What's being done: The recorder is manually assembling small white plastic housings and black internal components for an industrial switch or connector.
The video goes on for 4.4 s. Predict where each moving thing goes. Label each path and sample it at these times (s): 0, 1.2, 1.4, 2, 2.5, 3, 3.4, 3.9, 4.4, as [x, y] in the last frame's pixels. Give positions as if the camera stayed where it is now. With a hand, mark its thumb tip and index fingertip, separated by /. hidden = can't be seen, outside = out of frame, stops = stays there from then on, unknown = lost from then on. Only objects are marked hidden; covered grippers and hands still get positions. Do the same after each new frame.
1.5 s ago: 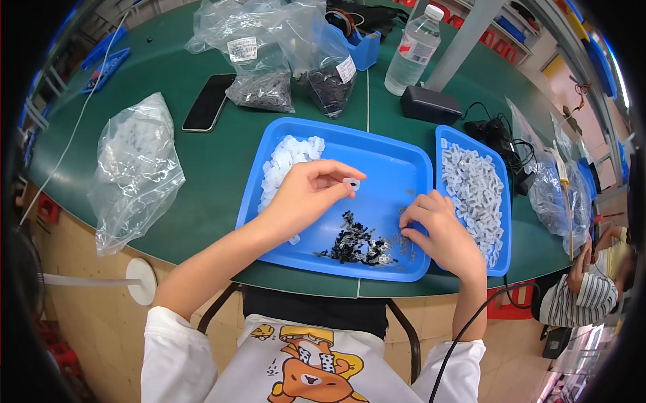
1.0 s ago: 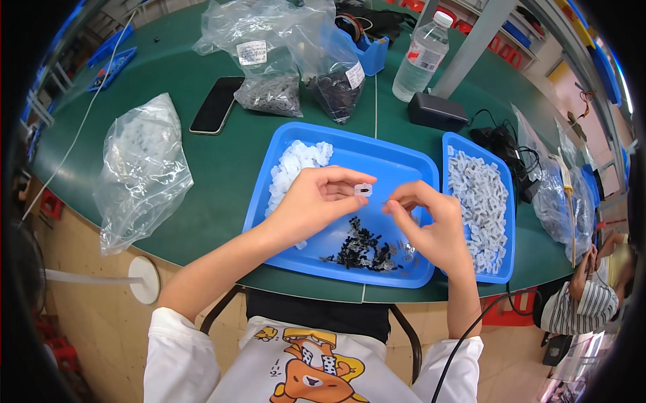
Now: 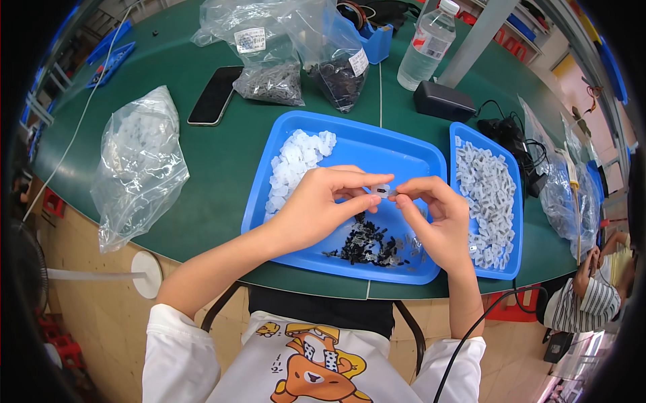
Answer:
small white plastic housing: [381, 190] [382, 197] [383, 193] [378, 185] [380, 189] [378, 192] [382, 193] [379, 201] [370, 201]
left hand: [375, 202]/[390, 179] [376, 207]/[393, 182] [376, 203]/[393, 177] [371, 198]/[388, 169] [371, 201]/[387, 175] [371, 203]/[388, 179] [375, 204]/[391, 177] [377, 209]/[379, 199] [369, 213]/[375, 191]
right hand: [400, 201]/[400, 189] [395, 205]/[395, 194] [399, 199]/[399, 184] [407, 199]/[394, 188] [402, 205]/[393, 197] [396, 210]/[388, 204] [399, 202]/[395, 194] [387, 210]/[389, 198] [380, 206]/[385, 204]

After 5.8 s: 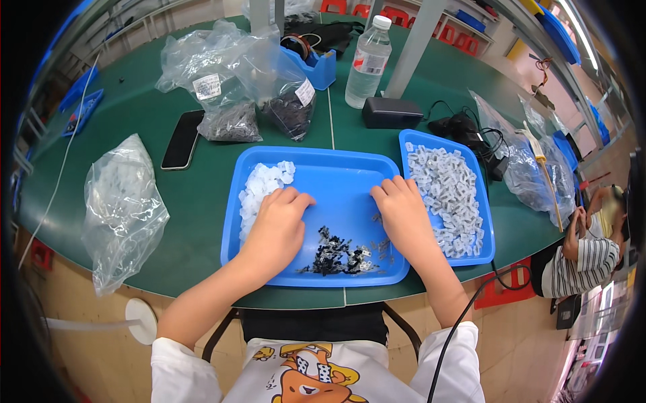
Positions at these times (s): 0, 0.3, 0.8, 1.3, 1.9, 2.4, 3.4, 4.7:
small white plastic housing: hidden hidden hidden hidden [336, 237] [340, 218] [342, 212] [340, 221]
left hand: [294, 219]/[310, 206] [297, 215]/[308, 204] [309, 208]/[316, 196] [333, 225]/[341, 215] [335, 240]/[336, 231] [338, 222]/[344, 216] [340, 223]/[339, 209] [338, 231]/[339, 219]
right hand: [388, 204]/[378, 196] [358, 224]/[349, 216] [358, 244]/[355, 239] [356, 239]/[357, 234] [360, 221]/[352, 210] [364, 218]/[357, 211] [350, 219]/[350, 209] [343, 229]/[345, 224]

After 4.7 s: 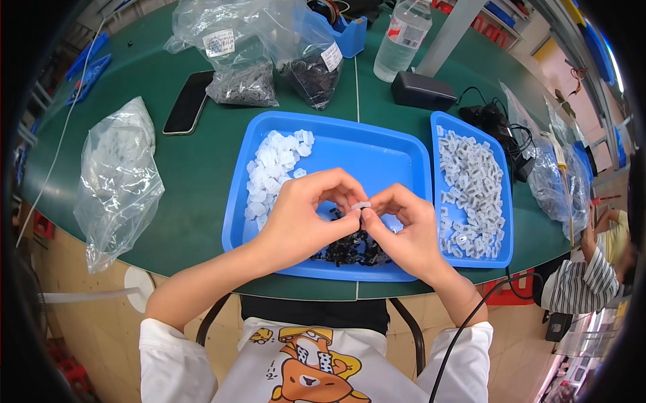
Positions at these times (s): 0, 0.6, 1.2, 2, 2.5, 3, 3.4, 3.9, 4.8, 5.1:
small white plastic housing: [361, 206] [349, 191] [338, 185] [366, 202] [367, 203] [367, 208] [370, 208] [373, 215] [370, 218] [358, 210]
left hand: [359, 217]/[360, 203] [348, 195]/[350, 188] [345, 191]/[348, 178] [359, 219]/[371, 192] [358, 221]/[371, 191] [361, 223]/[373, 196] [364, 222]/[377, 193] [364, 228]/[378, 200] [361, 227]/[375, 203] [355, 220]/[368, 198]
right hand: [363, 214]/[366, 209] [376, 202]/[377, 192] [393, 234]/[390, 230] [384, 208]/[381, 196] [385, 205]/[384, 196] [382, 211]/[383, 204] [394, 205]/[386, 199] [392, 211]/[380, 203] [383, 211]/[376, 206] [368, 209]/[376, 207]

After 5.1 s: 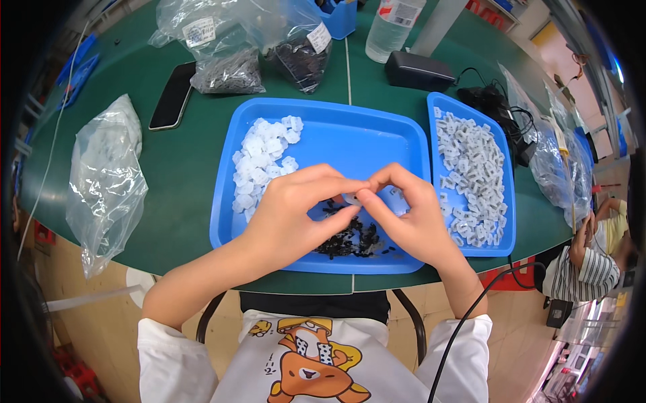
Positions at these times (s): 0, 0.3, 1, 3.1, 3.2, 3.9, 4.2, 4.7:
small white plastic housing: [352, 198] [401, 175] hidden hidden hidden hidden hidden hidden
small white plastic housing: hidden hidden hidden hidden hidden [283, 195] [331, 219] [331, 213]
tiny black insert: hidden hidden hidden hidden hidden hidden [377, 199] [359, 208]
left hand: [349, 209]/[362, 186] [328, 192]/[337, 169] unknown
right hand: [363, 197]/[371, 195] [407, 185]/[418, 183] [457, 161]/[456, 135] [370, 217]/[371, 207] [369, 216]/[370, 206] [369, 211]/[372, 206] [383, 206]/[384, 197] [361, 215]/[363, 203]

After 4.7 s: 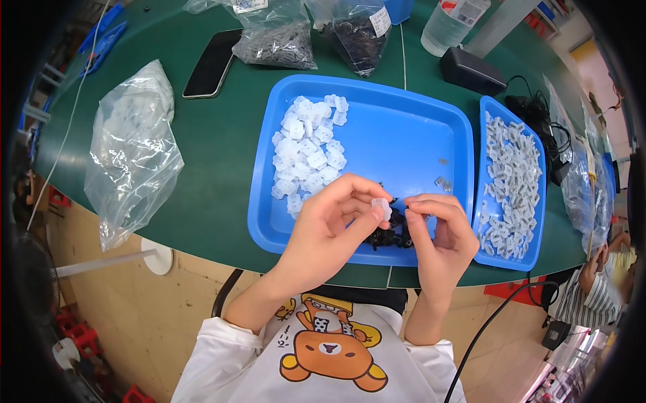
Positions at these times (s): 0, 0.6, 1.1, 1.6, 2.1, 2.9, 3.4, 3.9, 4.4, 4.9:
small white plastic housing: [382, 209] [391, 208] [391, 208] [392, 212] [389, 217] [363, 283] [362, 279] [369, 280] [374, 284] [376, 284]
tiny black insert: [408, 206] [393, 212] hidden hidden hidden hidden hidden [371, 280] [375, 284] [377, 284]
small metal contact plate: hidden hidden hidden hidden hidden hidden hidden hidden [416, 276] [390, 287]
left hand: [380, 213]/[388, 196] [383, 215]/[392, 197] [383, 216]/[392, 202] [385, 219]/[394, 203] [387, 222]/[388, 211] [363, 285]/[367, 283] [362, 284]/[365, 276] [373, 294]/[373, 271] [375, 295]/[373, 277] [368, 293]/[373, 277]
right hand: [408, 213]/[414, 202] [394, 219]/[415, 201] [391, 217]/[406, 201] [392, 218]/[401, 212] [386, 224]/[397, 209] [397, 263]/[422, 228] [432, 232]/[434, 222] [429, 229]/[433, 219] [411, 285]/[419, 270] [391, 290]/[396, 279]

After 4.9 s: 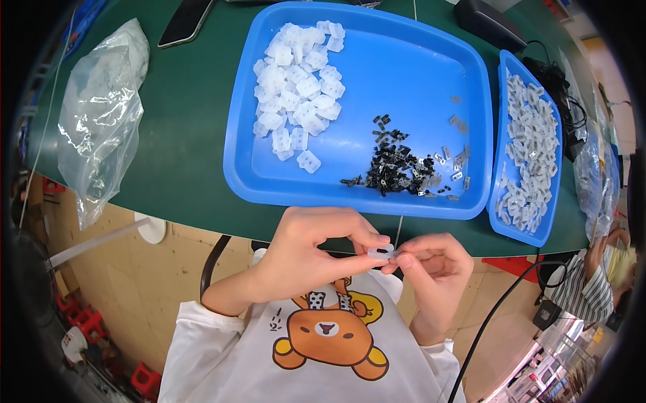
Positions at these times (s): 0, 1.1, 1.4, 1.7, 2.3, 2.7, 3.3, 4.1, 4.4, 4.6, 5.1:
small white plastic housing: [381, 251] [383, 252] [382, 251] [382, 252] [381, 252] [380, 253] [514, 213] hidden hidden hidden hidden
small white plastic housing: [309, 161] [309, 161] [309, 161] [309, 161] [309, 161] [309, 161] [309, 161] [343, 128] [384, 225] [387, 231] [395, 245]
tiny black insert: hidden hidden hidden hidden hidden hidden hidden hidden [433, 166] [436, 166] [437, 230]
left hand: [370, 262]/[377, 243] [376, 263]/[381, 242] [375, 262]/[381, 241] [377, 262]/[380, 242] [376, 261]/[381, 245] [374, 260]/[377, 243] [363, 254]/[373, 239] [326, 154]/[351, 133] [370, 240]/[391, 216] [371, 258]/[393, 241] [383, 260]/[399, 231]
right hand: [397, 259]/[404, 246] [411, 259]/[406, 239] [413, 267]/[406, 244] [391, 271]/[399, 247] [383, 273]/[389, 249] [380, 274]/[386, 252] [504, 219]/[518, 217] [445, 176]/[447, 164] [439, 176]/[439, 160] [443, 176]/[443, 160] [428, 237]/[442, 222]

